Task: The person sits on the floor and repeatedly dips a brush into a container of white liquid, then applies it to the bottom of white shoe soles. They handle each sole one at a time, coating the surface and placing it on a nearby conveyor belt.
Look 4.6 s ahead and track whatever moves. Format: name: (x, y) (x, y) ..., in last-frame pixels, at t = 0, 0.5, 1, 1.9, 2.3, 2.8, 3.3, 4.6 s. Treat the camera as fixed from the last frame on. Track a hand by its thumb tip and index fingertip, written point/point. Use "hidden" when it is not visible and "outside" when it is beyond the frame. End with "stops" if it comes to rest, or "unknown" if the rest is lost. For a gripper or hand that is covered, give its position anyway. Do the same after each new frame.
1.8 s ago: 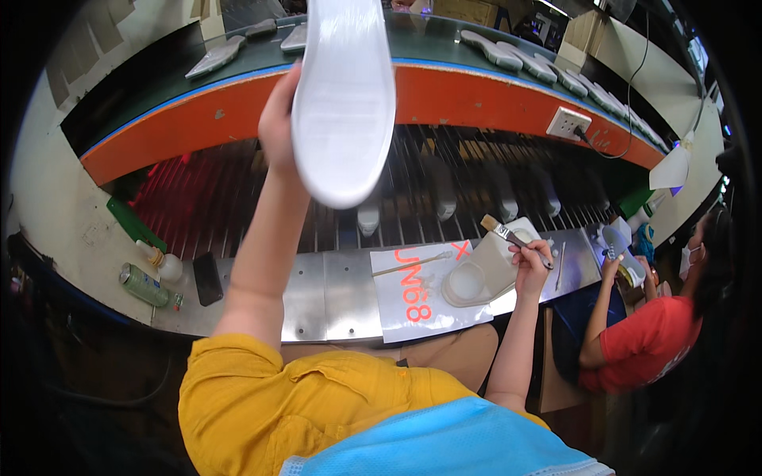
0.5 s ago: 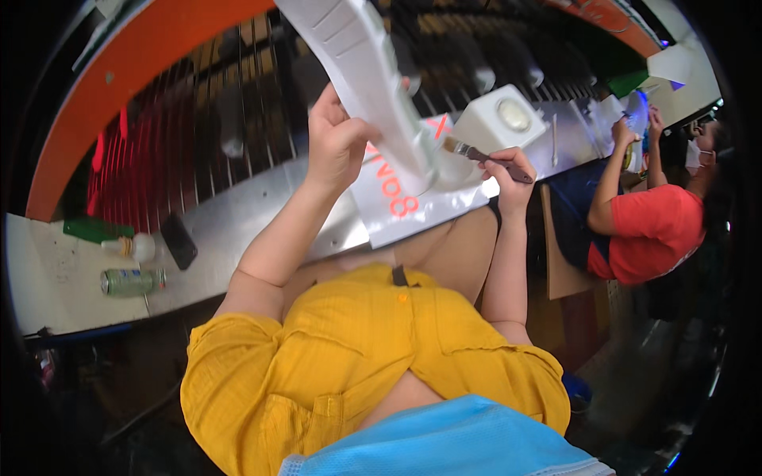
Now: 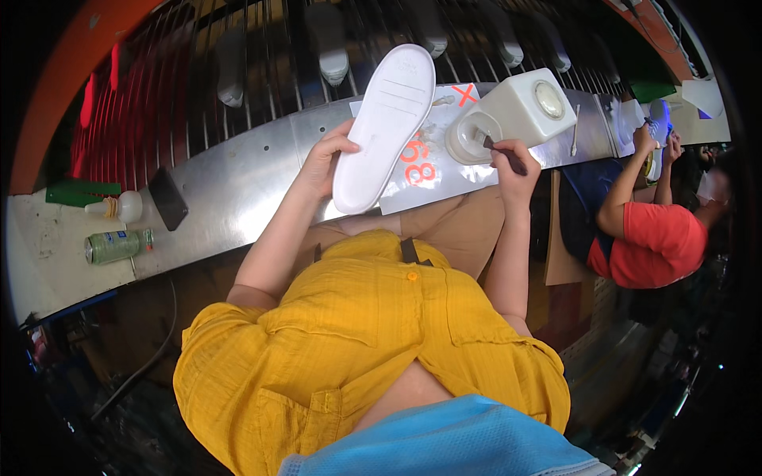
wooden-handled brush: (502, 150) (503, 153) (432, 166) (403, 205) (426, 109) (415, 140) (395, 179) (511, 153)
white shoe sole: (383, 129) (392, 146) (397, 138) (381, 117) (395, 137) (386, 124) (370, 104) (385, 132)
left hand: (352, 151)/(373, 125) (381, 124)/(404, 125) (369, 104)/(412, 112) (353, 85)/(398, 89) (367, 104)/(411, 113) (353, 90)/(400, 94) (339, 65)/(388, 69) (360, 110)/(394, 111)
right hand: (496, 151)/(495, 148) (519, 170)/(512, 170) (441, 177)/(443, 169) (406, 213)/(405, 210) (439, 128)/(434, 120) (426, 159)/(422, 154) (412, 196)/(408, 195) (527, 166)/(519, 164)

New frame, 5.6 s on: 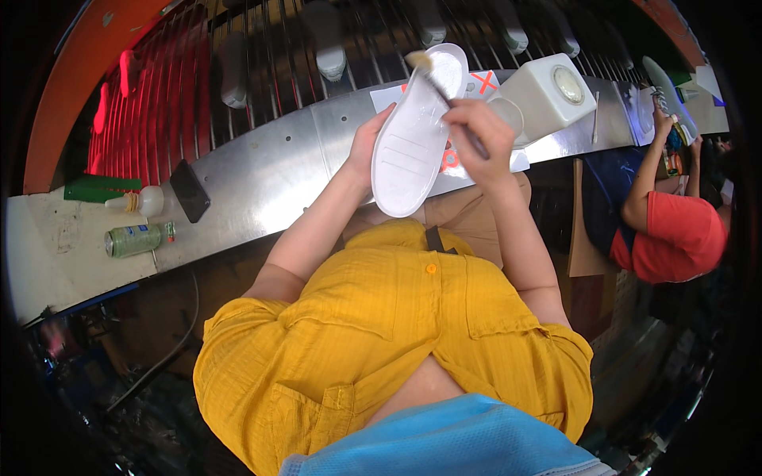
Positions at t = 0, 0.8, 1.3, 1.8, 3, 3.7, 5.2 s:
wooden-handled brush: (446, 101) (398, 182) (386, 175) (402, 184) (546, 77) (546, 79) (523, 136)
white shoe sole: (418, 131) (399, 103) (396, 96) (406, 102) hidden hidden hidden
left hand: (390, 105)/(429, 107) (361, 87)/(410, 85) (344, 79)/(396, 72) (352, 79)/(395, 83) unknown
right hand: (457, 123)/(451, 119) (415, 199)/(410, 199) (413, 198)/(404, 197) (421, 204)/(417, 204) (558, 89)/(562, 86) (556, 88)/(559, 84) (541, 154)/(530, 149)

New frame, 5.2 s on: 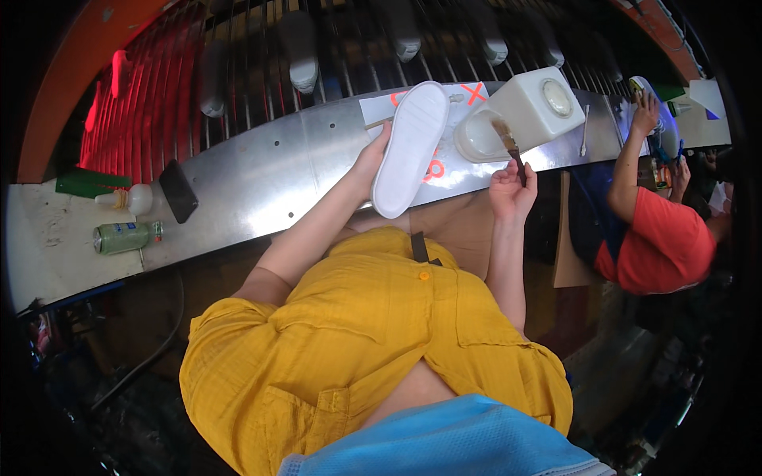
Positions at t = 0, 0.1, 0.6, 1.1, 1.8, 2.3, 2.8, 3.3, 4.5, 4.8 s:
wooden-handled brush: (511, 148) (501, 135) (433, 149) (470, 103) (398, 168) (399, 180) (451, 174) (517, 147) (454, 124) (433, 141)
white shoe sole: (410, 149) (412, 151) (406, 139) (406, 136) (393, 121) (387, 106) (384, 104) (374, 115) (415, 145) (407, 128)
left hand: (387, 122)/(420, 126) (388, 124)/(421, 130) (384, 114)/(416, 120) (381, 110)/(420, 116) (363, 100)/(409, 95) (351, 78)/(407, 82) (357, 89)/(374, 88) (343, 104)/(376, 97) (400, 123)/(435, 128) (388, 118)/(423, 117)
right hand: (527, 165)/(517, 160) (521, 151)/(513, 145) (441, 157)/(441, 151) (467, 113)/(467, 107) (407, 189)/(402, 185) (413, 198)/(408, 192) (464, 187)/(462, 182) (517, 157)/(516, 152) (462, 144)/(458, 139) (439, 168)/(435, 165)

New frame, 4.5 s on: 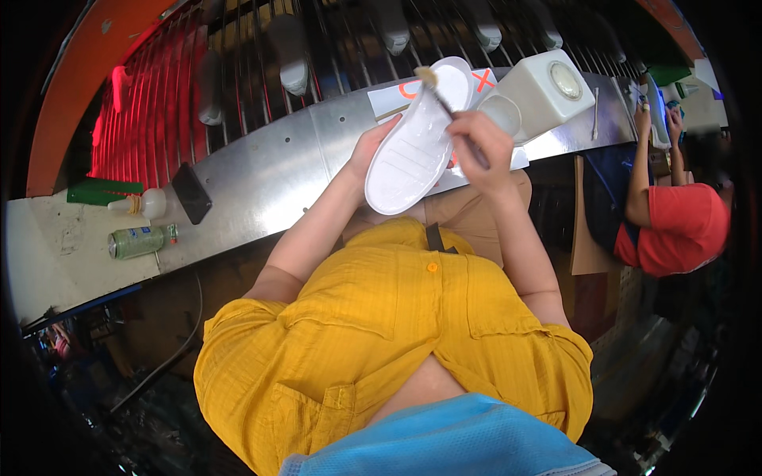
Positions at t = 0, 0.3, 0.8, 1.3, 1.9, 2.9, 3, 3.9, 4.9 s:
wooden-handled brush: (450, 113) (428, 132) (405, 180) (405, 177) (458, 117) (552, 69) (552, 71) (520, 131) (494, 105)
white shoe sole: (418, 136) (409, 119) (398, 101) (406, 94) (416, 106) hidden hidden hidden hidden
white shoe sole: hidden hidden hidden hidden hidden hidden hidden (428, 117) (437, 140)
left hand: (397, 115)/(434, 118) (386, 110)/(421, 107) (370, 92)/(413, 84) (370, 79)/(412, 80) (386, 90)/(421, 98) unknown
right hand: (460, 133)/(455, 129) (437, 159)/(431, 156) (422, 189)/(414, 186) (429, 196)/(422, 194) (467, 130)/(464, 126) (563, 77)/(565, 74) (561, 78)/(564, 75) (518, 134)/(519, 129) (504, 110)/(503, 105)

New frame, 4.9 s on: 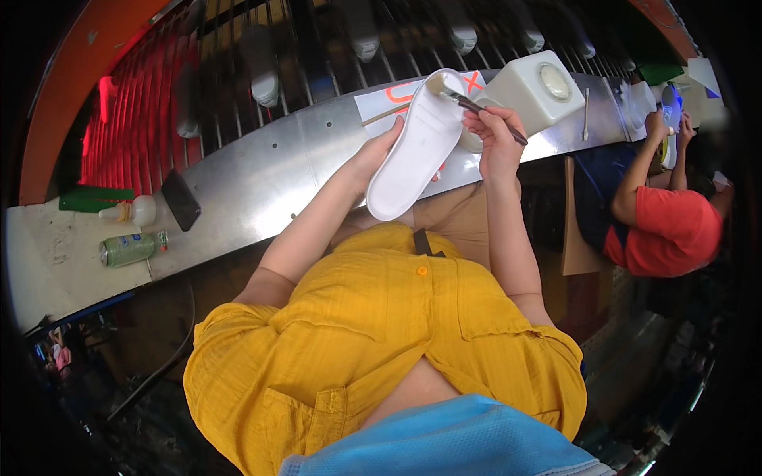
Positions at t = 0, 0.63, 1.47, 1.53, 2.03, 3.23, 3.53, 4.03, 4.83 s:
wooden-handled brush: (475, 108) (460, 93) (397, 164) (390, 185) (406, 170) (515, 140) (491, 141) (491, 98) (407, 164)
white shoe sole: (417, 145) (398, 127) (387, 102) (381, 99) (396, 96) (402, 128) (408, 142) (414, 140) (399, 118)
left hand: (399, 117)/(434, 131) (374, 103)/(411, 111) (357, 83)/(401, 83) (351, 80)/(401, 80) (361, 73)/(401, 79) (373, 106)/(411, 110) (392, 117)/(423, 119) (390, 115)/(428, 116) (370, 100)/(416, 96)
right hand: (485, 114)/(485, 108) (458, 116)/(454, 109) (408, 178)/(404, 177) (404, 192)/(401, 192) (420, 195)/(416, 190) (535, 156)/(530, 153) (515, 152)/(513, 148) (494, 116)/(491, 110) (425, 179)/(419, 176)

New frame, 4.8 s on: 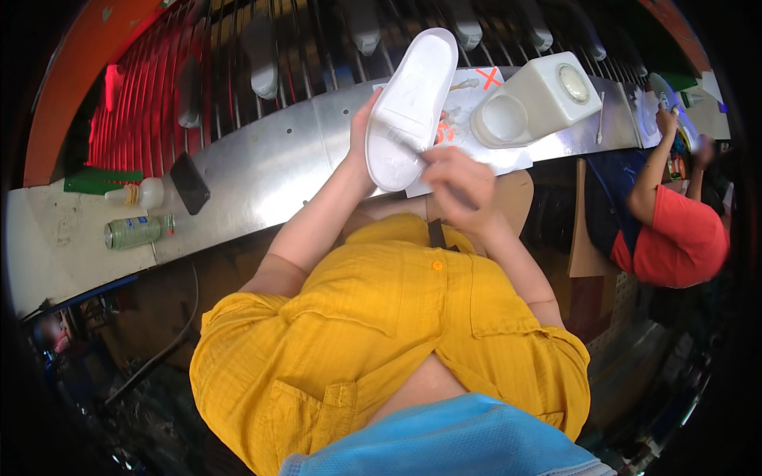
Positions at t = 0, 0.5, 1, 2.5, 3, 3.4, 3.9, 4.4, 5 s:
wooden-handled brush: (419, 155) (406, 158) (406, 187) (569, 79) (561, 79) (556, 80) (556, 80) (535, 123) (538, 142)
white shoe sole: (411, 109) (411, 98) (419, 101) (316, 6) hidden hidden hidden hidden hidden
white shoe sole: hidden hidden hidden hidden hidden hidden hidden (418, 65) (426, 128)
left hand: (384, 90)/(430, 88) (367, 74)/(422, 75) (370, 74)/(410, 81) (217, 17)/outside unknown
right hand: (436, 170)/(431, 167) (421, 187)/(414, 187) (434, 208)/(424, 204) (576, 92)/(578, 91) (567, 90)/(570, 87) (562, 92)/(566, 90) (562, 91)/(565, 88) (537, 129)/(538, 123) (550, 150)/(546, 148)

